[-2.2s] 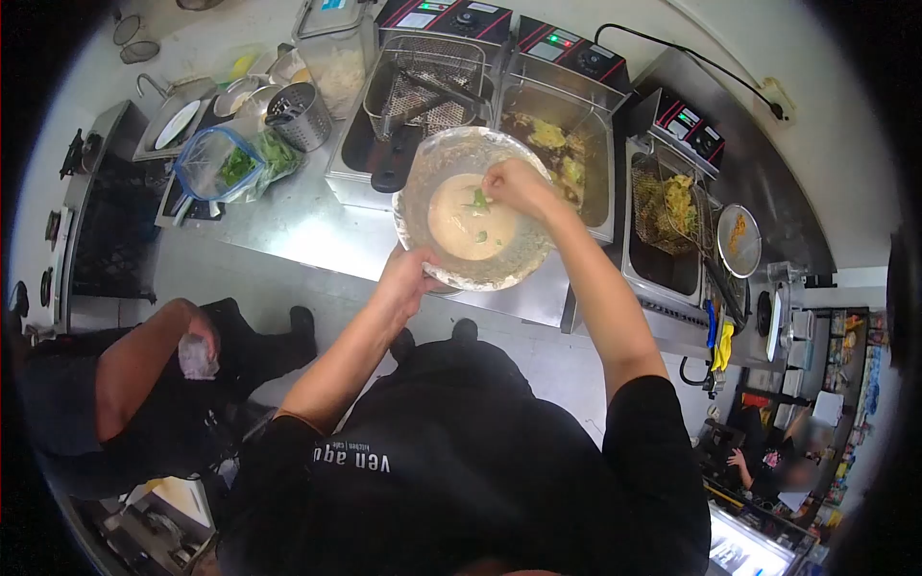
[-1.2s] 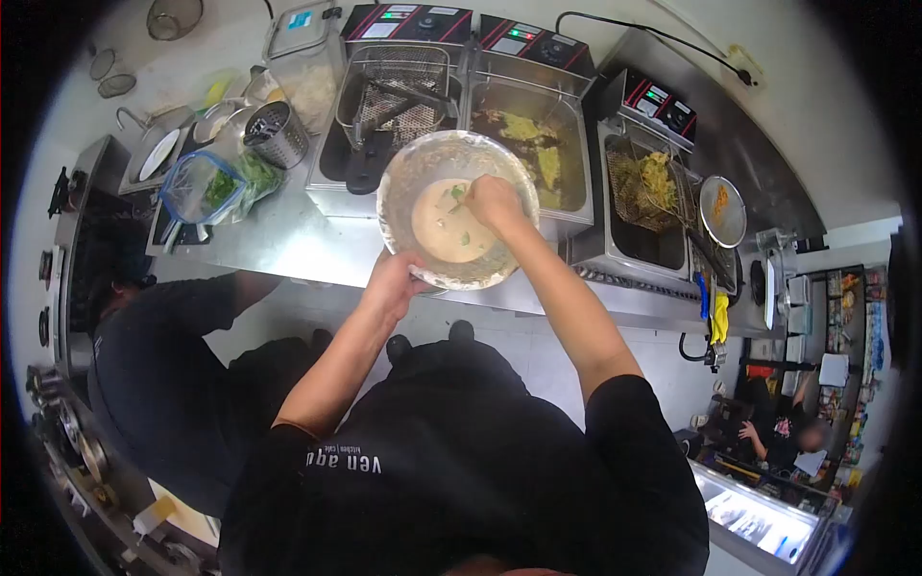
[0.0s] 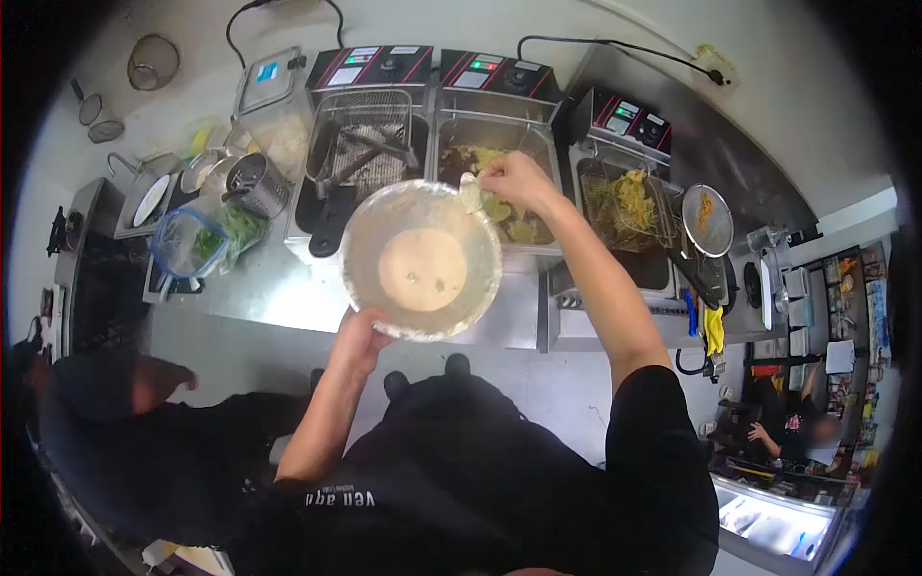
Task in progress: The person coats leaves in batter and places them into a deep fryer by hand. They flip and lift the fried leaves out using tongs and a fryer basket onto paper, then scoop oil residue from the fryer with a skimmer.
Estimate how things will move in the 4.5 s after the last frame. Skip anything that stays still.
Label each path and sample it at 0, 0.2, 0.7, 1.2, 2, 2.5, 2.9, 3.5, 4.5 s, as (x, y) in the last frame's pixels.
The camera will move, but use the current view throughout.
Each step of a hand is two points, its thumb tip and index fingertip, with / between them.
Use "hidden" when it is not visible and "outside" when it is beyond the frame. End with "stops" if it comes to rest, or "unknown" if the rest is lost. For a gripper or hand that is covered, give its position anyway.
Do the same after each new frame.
metal bowl of batter: (421, 261) (407, 269) (398, 264) (422, 245) (429, 249) (426, 254) (425, 259) (419, 263) (413, 254)
batter-coated green leaf: (471, 194) (473, 164) (474, 164) hidden hidden hidden hidden hidden hidden
batter-coated green leaf: (439, 285) (439, 285) (439, 285) (433, 267) (435, 251) (434, 243) (434, 224) (478, 194) hidden
left hand: (384, 314)/(384, 295) (371, 324)/(371, 305) (368, 322)/(365, 307) (394, 298)/(390, 278) (394, 298)/(396, 282) (394, 304)/(392, 285) (391, 311)/(388, 286) (383, 316)/(384, 297) (389, 309)/(381, 289)
right hand: (484, 184)/(487, 181) (482, 158)/(481, 157) (465, 147)/(475, 146) (442, 268)/(448, 263) (439, 256)/(457, 246) (454, 232)/(455, 231) (450, 220)/(455, 213) (491, 184)/(490, 181) (440, 249)/(452, 239)

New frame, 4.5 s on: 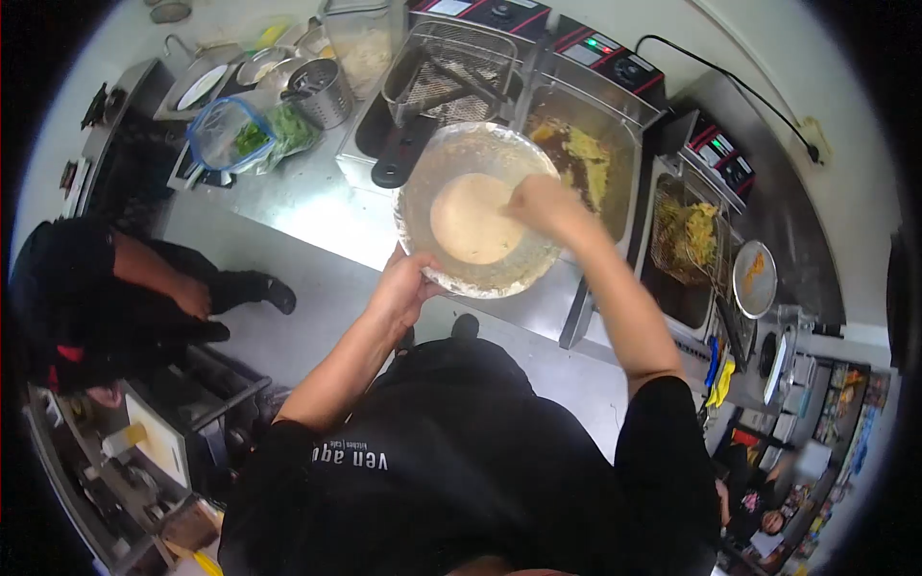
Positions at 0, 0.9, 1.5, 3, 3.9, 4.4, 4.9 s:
metal bowl of batter: (478, 210) (487, 216) (490, 217) (492, 226) stops
batter-coated green leaf: hidden (498, 220) (500, 199) hidden hidden hidden hidden
large batter-coated leaf: hidden hidden hidden hidden (474, 212) (482, 236) (487, 227)
right hand: (508, 214)/(522, 208) (509, 220)/(507, 206) (513, 203)/(513, 191) (482, 236)/(482, 231) (494, 215)/(492, 205) (504, 251)/(503, 246) (501, 247)/(510, 243)

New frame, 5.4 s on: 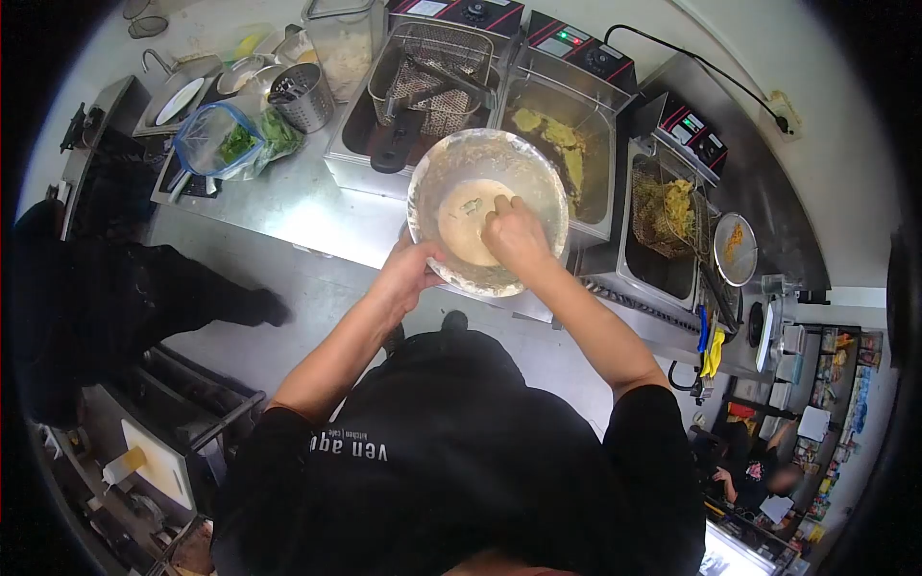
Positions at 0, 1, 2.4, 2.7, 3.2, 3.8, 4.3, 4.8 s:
metal bowl of batter: (487, 212) (486, 213) (469, 219) (446, 217) (458, 207) (450, 223) (410, 234) (392, 241)
large batter-coated leaf: (473, 207) (482, 213) (581, 157) (564, 136) hidden hidden hidden hidden
batter-coated green leaf: hidden hidden hidden hidden hidden hidden (432, 236) (401, 232)
left hand: (441, 254)/(438, 228) (440, 257)/(436, 228) (418, 260)/(419, 236) (400, 269)/(396, 244) (414, 255)/(411, 235) (398, 265)/(403, 240) (359, 276)/(368, 252) (349, 295)/(353, 267)
right hand: (489, 230)/(500, 227) (505, 226)/(499, 220) (601, 144)/(603, 143) (568, 127)/(573, 124) (514, 156)/(516, 147) (477, 220)/(475, 219) (443, 238)/(443, 235) (413, 231)/(413, 226)

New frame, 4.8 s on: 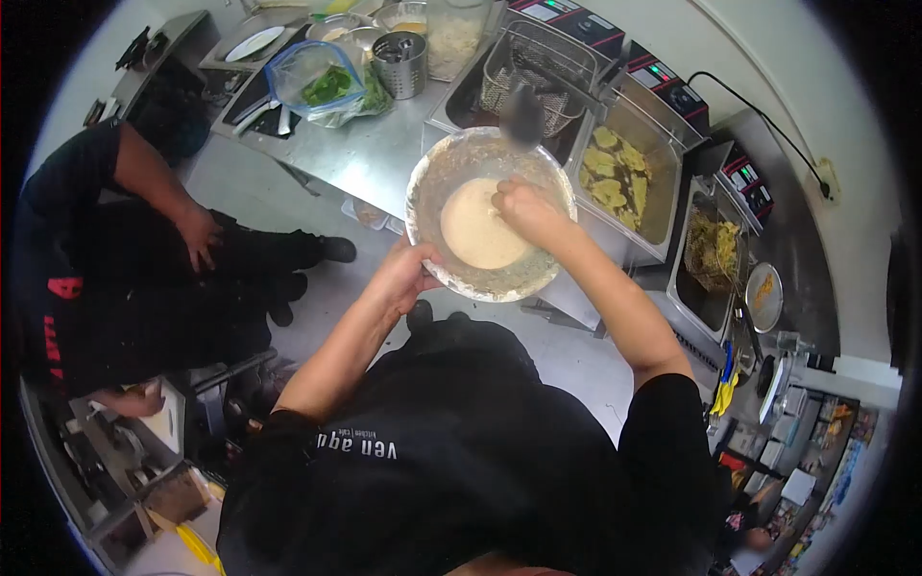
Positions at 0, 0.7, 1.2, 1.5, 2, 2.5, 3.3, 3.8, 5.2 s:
metal bowl of batter: (490, 215) (447, 230) (320, 158) (272, 129) (334, 176) (446, 238) (483, 249) (470, 248) (494, 255)
batter-coated green leaf: (494, 210) (466, 217) (435, 218) (435, 218) (435, 218) (435, 218) (498, 228) (492, 243) (523, 246)
left hand: (440, 256)/(441, 232) (414, 271)/(417, 254) (322, 218)/(334, 203) (275, 191)/(284, 175) (308, 224)/(321, 211) (394, 274)/(401, 256) (428, 271)/(435, 248) (423, 270)/(431, 245) (441, 271)/(452, 245)
right hand: (506, 212)/(506, 207) (471, 204)/(468, 196) (344, 105)/(344, 95) outside (446, 180)/(456, 175) (535, 235)/(528, 231) (512, 230)/(514, 231) (503, 238)/(505, 237) (537, 259)/(532, 252)

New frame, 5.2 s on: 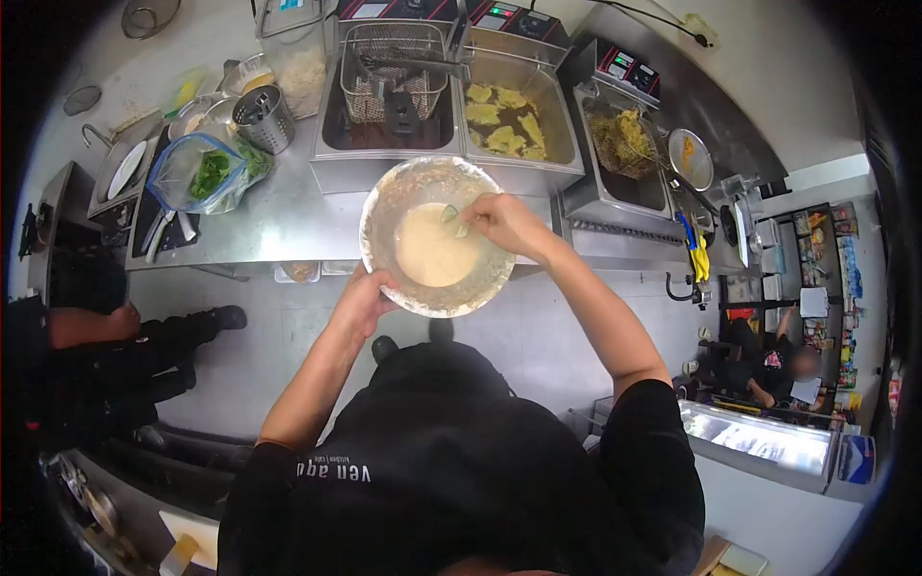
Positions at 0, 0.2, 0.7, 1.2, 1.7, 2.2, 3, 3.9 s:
metal bowl of batter: (438, 236) (469, 225) (539, 179) (516, 178) (468, 187) (349, 233) (278, 221) (434, 191)
batter-coated green leaf: (457, 220) (475, 200) (525, 162) (540, 91) (505, 115) hidden hidden hidden
left hand: (396, 281)/(393, 254) (415, 273)/(407, 246) (474, 242)/(453, 218) (457, 250)/(437, 233) (422, 272)/(405, 257) (329, 308)/(329, 294) (264, 262)/(266, 253) (600, 277)/(599, 266)
right hand: (475, 225)/(467, 221) (494, 207)/(481, 200) (541, 151)/(536, 147) (550, 87)/(548, 85) (516, 101)/(519, 100) (449, 207)/(449, 207) (491, 223)/(490, 221) (677, 270)/(684, 264)

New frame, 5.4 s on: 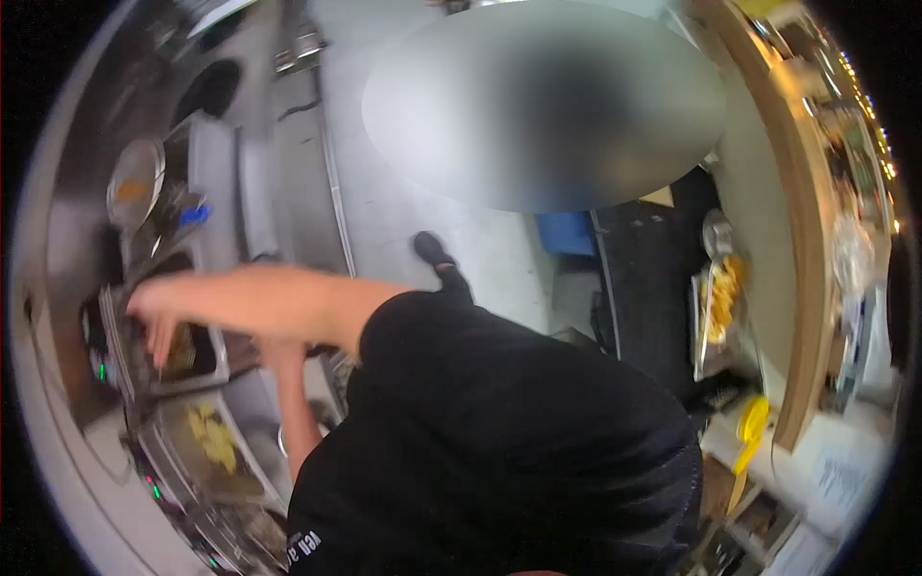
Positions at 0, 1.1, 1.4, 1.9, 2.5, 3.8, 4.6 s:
wire fryer basket with black handle: (170, 346) (628, 118) (716, 188) (697, 184) (689, 169) (693, 165) (679, 163)
left hand: (299, 325)/(278, 311) (506, 244)/(497, 227) (637, 184)/(649, 179) (630, 192)/(638, 172) (626, 181)/(633, 154) (635, 169)/(642, 138) (646, 172)/(653, 150)
right hand: (135, 326)/(146, 348) (702, 276)/(685, 229) (714, 262)/(716, 241) (678, 227)/(691, 219) (648, 206)/(671, 198) (660, 215)/(683, 202) (649, 226)/(674, 206)

